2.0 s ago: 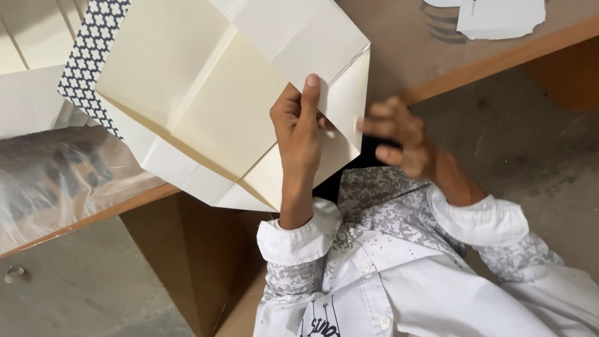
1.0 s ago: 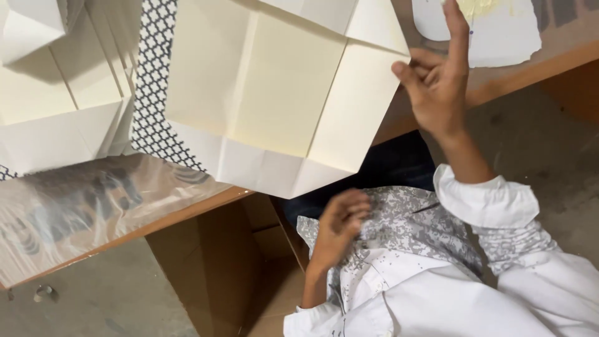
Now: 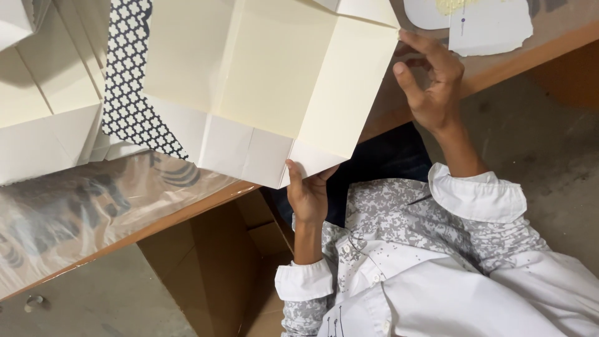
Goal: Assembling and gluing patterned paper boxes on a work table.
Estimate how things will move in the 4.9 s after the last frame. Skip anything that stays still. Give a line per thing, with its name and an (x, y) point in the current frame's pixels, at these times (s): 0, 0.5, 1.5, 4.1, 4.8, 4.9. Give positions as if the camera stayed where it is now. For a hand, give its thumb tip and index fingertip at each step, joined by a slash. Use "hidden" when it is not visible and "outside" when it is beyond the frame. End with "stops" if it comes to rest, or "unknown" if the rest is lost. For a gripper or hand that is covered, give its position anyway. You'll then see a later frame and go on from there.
cream paper box with navy patterned lid: (270, 66) (267, 63) (260, 70) (253, 78) stops
left hand: (287, 163)/(312, 144) (285, 167)/(311, 146) (281, 168)/(304, 145) (292, 175)/(297, 159) stops
right hand: (395, 63)/(404, 30) (399, 65)/(399, 34) (379, 124)/(371, 102) (478, 18)/(485, 19) (384, 47)/(376, 23) (382, 44)/(373, 23)

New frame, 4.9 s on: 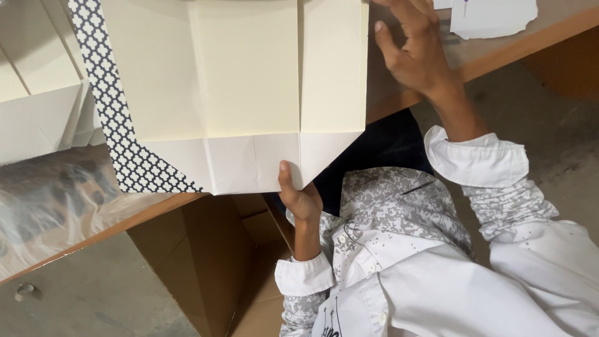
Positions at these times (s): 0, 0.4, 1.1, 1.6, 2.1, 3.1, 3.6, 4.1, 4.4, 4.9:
cream paper box with navy patterned lid: (243, 66) (240, 66) (241, 63) (242, 62) (245, 60) (237, 61) (248, 78) (247, 77) (247, 63) (249, 57)
left hand: (283, 165)/(288, 148) (279, 166)/(285, 147) (279, 164)/(283, 145) (279, 162)/(280, 144) (281, 162)/(281, 145) (276, 163)/(274, 146) (292, 179)/(301, 149) (311, 167)/(319, 147) (322, 148)/(327, 136) (331, 134)/(349, 124)
right hand: (380, 26)/(371, 3) (378, 82)/(360, 65) (392, 42)/(366, 31) (386, 61)/(363, 50) (399, 18)/outside (379, 142)/(356, 133) unknown

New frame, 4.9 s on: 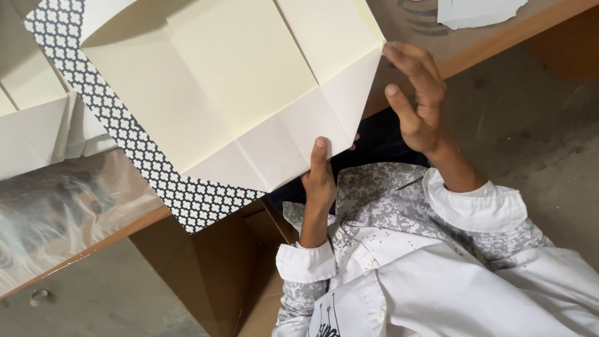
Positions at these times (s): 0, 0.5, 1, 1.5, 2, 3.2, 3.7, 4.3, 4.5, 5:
cream paper box with navy patterned lid: (236, 64) (234, 63) (233, 61) (231, 61) (233, 40) (229, 93) (231, 88) (230, 85) (230, 80) (225, 83)
left hand: (322, 138)/(340, 126) (321, 137)/(330, 121) (318, 139)/(319, 119) (316, 136)/(314, 120) (319, 130)/(321, 116) (330, 160)/(282, 142) (304, 140)/(298, 140) (306, 126)/(305, 123) (312, 110)/(312, 110) (313, 83)/(316, 85)
right hand: (391, 87)/(388, 49) (376, 117)/(363, 96) (393, 82)/(387, 47) (371, 146)/(355, 134) (373, 136)/(358, 125) (365, 47)/outside outside outside outside (373, 71)/(364, 42)

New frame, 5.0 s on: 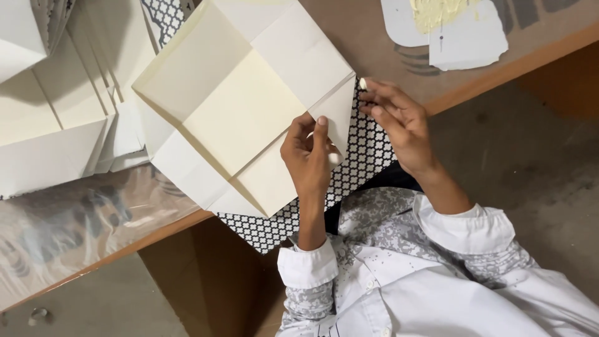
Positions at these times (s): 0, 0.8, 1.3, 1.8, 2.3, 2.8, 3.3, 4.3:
right hand: (374, 109)/(367, 85) (362, 107)/(352, 85) (367, 151)/(349, 142) (371, 105)/(358, 83) (376, 160)/(350, 156) (369, 121)/(350, 106) (379, 108)/(367, 85) (366, 157)/(374, 107)

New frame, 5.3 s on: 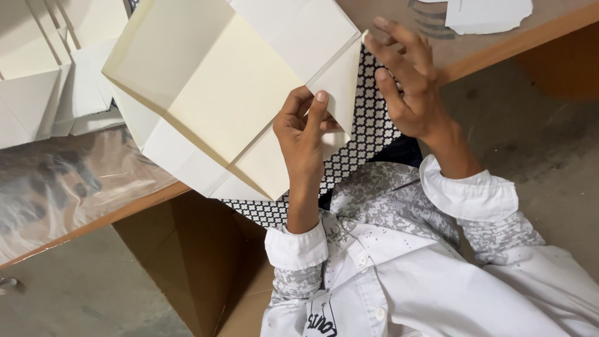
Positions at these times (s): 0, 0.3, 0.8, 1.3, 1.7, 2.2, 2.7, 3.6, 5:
cream paper box with navy patterned lid: (234, 90) (236, 90) (238, 91) (235, 89) (223, 87) (236, 88) (240, 88) (261, 67) (252, 85)
left hand: (321, 92)/(326, 90) (322, 93)/(329, 91) (321, 93)/(328, 91) (319, 92)/(325, 88) (304, 64)/(282, 46) (246, 208)/(240, 208) (260, 203)/(259, 196) (307, 180)/(323, 210) (309, 161)/(325, 134)
right hand: (380, 70)/(366, 42) (387, 83)/(365, 65) (389, 114)/(354, 113) (383, 118)/(349, 124) (437, 51)/(447, 19) unknown

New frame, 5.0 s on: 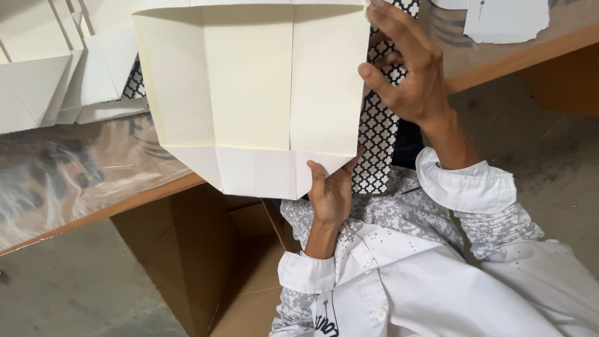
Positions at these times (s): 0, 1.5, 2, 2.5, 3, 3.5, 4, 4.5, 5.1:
left hand: (308, 160)/(325, 134) (295, 160)/(318, 134) (295, 157)/(316, 130) (297, 154)/(316, 130) (299, 154)/(308, 128) (299, 153)/(312, 127) (304, 153)/(313, 128) (302, 154)/(311, 128) (304, 151)/(308, 127)
right hand: (359, 65)/(370, 12) (366, 141)/(351, 129) (354, 148)/(346, 137) (360, 154)/(344, 143) (393, 49)/(387, 28) (379, 127)/(348, 121) (410, 35)/(379, 20) (388, 116)/(355, 114) (374, 156)/(352, 152)

